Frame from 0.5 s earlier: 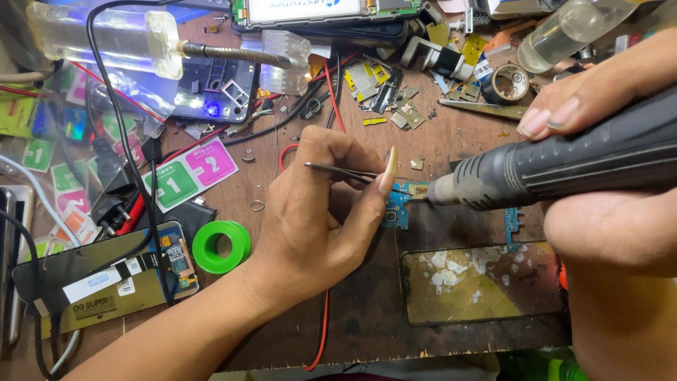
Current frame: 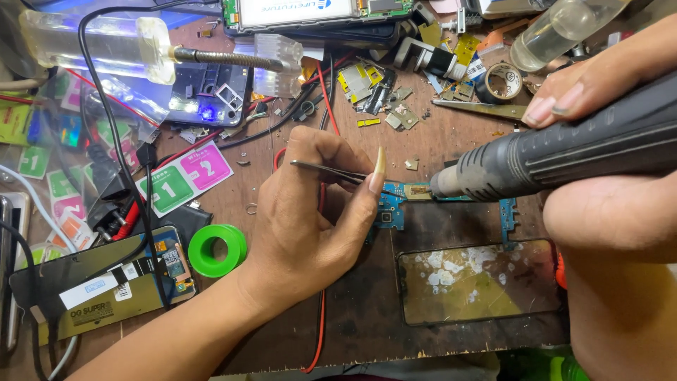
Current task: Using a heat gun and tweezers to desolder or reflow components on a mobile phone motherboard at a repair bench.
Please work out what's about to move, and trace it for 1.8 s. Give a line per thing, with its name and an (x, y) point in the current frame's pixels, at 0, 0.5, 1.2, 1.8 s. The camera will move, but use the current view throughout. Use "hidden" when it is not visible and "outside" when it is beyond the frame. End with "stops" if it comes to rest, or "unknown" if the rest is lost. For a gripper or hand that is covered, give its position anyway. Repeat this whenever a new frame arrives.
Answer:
black heat gun: hidden (554, 160) (553, 164) (567, 155)

